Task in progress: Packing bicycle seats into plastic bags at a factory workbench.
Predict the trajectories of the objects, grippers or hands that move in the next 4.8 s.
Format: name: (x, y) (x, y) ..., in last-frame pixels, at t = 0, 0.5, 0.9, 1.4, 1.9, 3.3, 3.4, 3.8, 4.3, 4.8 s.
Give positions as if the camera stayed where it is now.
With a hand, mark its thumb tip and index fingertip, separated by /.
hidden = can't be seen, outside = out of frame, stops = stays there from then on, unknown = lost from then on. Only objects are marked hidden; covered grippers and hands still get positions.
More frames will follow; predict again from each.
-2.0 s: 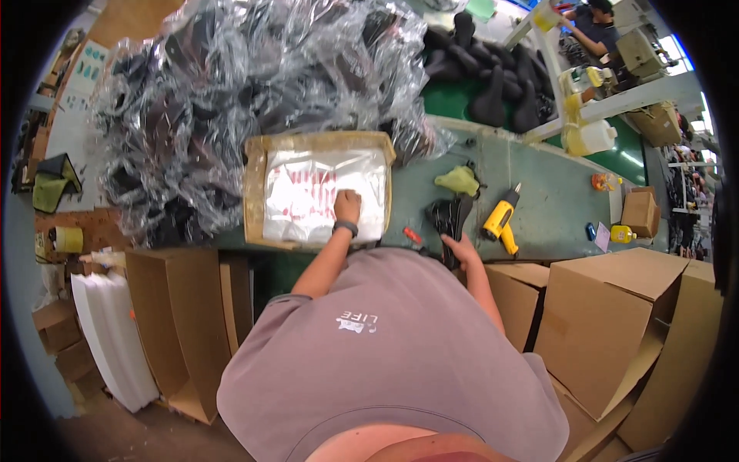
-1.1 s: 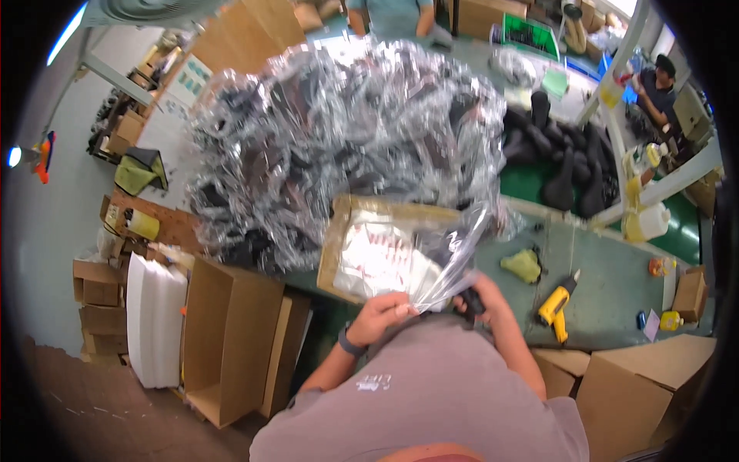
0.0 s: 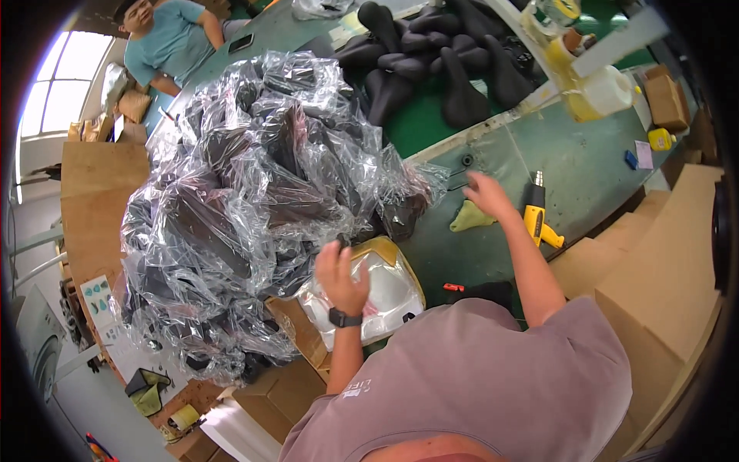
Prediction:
black bicycle seat: (387, 92) (387, 94) (425, 129) (431, 246) (422, 336) (419, 329) (420, 328) (412, 329) (464, 272) (476, 245)
clear plastic bag: (369, 300) (369, 300) (369, 300) (369, 300) (369, 300) (369, 300) (369, 300) (369, 300) (369, 300) (352, 295)
left hand: (359, 261)/(348, 247) (380, 247)/(376, 231) (380, 245)/(377, 233) (387, 278)/(331, 232) (416, 333)/(391, 295) (422, 330)/(382, 299) (424, 329)/(384, 298) (420, 327)/(375, 292) (395, 274)/(391, 267) (397, 276)/(387, 274)
right hand: (464, 190)/(469, 174) (372, 126)/(410, 103) (447, 163)/(452, 130) (476, 277)/(486, 238) (458, 343)/(445, 321) (462, 334)/(433, 317) (462, 335)/(434, 315) (456, 335)/(432, 320) (479, 298)/(489, 269) (486, 276)/(502, 246)

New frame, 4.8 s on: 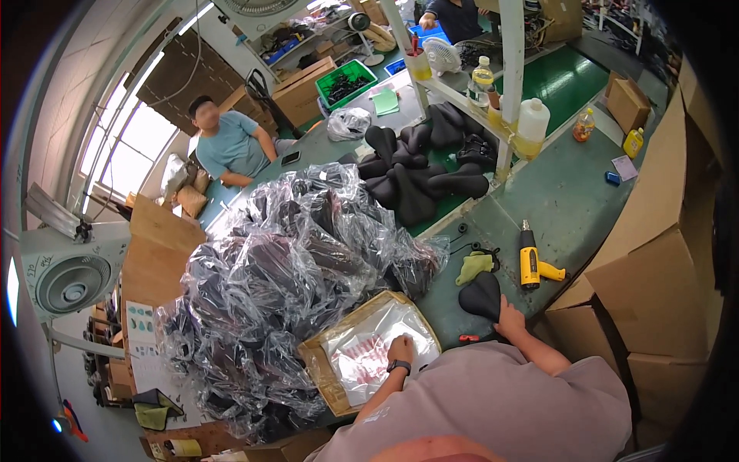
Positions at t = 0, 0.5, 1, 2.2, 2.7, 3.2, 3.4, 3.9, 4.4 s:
black bicycle seat: (482, 297) (500, 313) (495, 308) (399, 309) (428, 292) (359, 289) (329, 295) (211, 284) (199, 300)
clear plastic bag: (375, 352) (376, 354) (383, 355) (365, 368) (415, 308) (360, 297) (336, 299) (208, 285) (199, 300)
left hand: (417, 337)/(408, 338) (418, 334)/(414, 339) (417, 334)/(408, 341) (363, 380)/(365, 375) (423, 370)/(429, 365) (386, 340)/(374, 332) (340, 357)/(342, 350) (179, 321)/(185, 313) (239, 372)/(235, 372)
right hand: (498, 326)/(507, 294) (507, 320)/(504, 332) (491, 315)/(492, 323) (403, 338)/(402, 343) (437, 334)/(436, 302) (423, 349)/(405, 322) (447, 319)/(439, 303) (462, 331)/(455, 308) (465, 339)/(464, 317)

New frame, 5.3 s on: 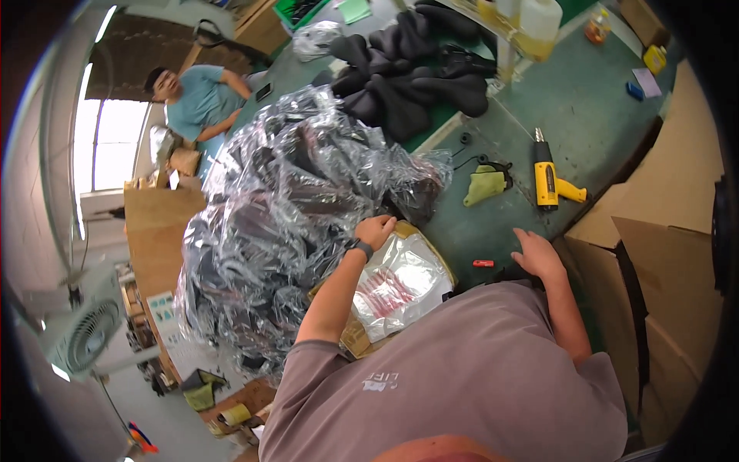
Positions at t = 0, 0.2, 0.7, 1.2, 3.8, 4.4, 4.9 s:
black bicycle seat: (464, 60) (464, 60) (464, 60) (464, 60) (437, 93) (496, 117) (489, 109)
right hand: (516, 255)/(519, 230) (513, 239)/(513, 215) (402, 101)/(405, 76) (377, 98)/(369, 72) (466, 105)/(463, 83) (503, 105)/(494, 85) (382, 83)/(377, 79)

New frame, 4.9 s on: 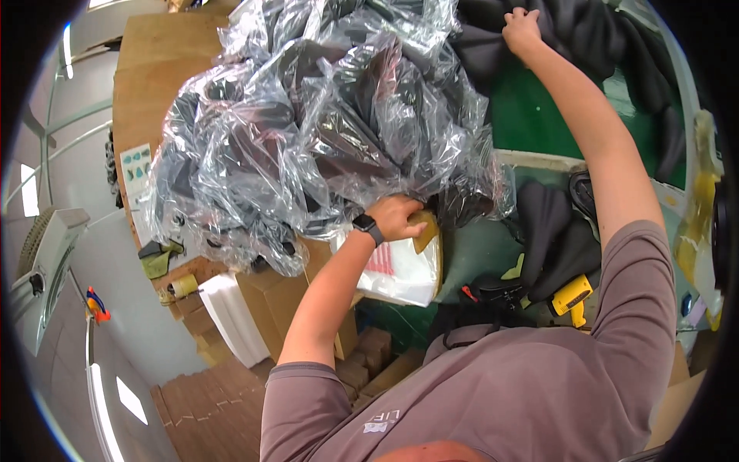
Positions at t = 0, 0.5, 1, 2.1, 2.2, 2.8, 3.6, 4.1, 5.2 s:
black bicycle seat: (483, 52) (494, 85) (526, 135) (505, 186) (504, 202) (488, 261) stops
black bicycle seat: (531, 23) (566, 78) (579, 115) (560, 161) (553, 174) (522, 230) stops
left hand: (424, 226)/(421, 209) (422, 223)/(416, 209) (421, 217)/(418, 203) (422, 219)/(417, 203) (422, 219)/(417, 203) (424, 222)/(420, 206) (419, 214)/(415, 202) (421, 214)/(416, 201) (426, 209)/(416, 198)
right hand: (520, 41)/(517, 30) (532, 122)/(539, 98) (562, 154)/(563, 142) (544, 223)/(553, 182) (540, 244)/(549, 201) (474, 250)/(475, 249) (453, 225)/(459, 225) (453, 223)/(459, 224) (467, 243)/(468, 228)

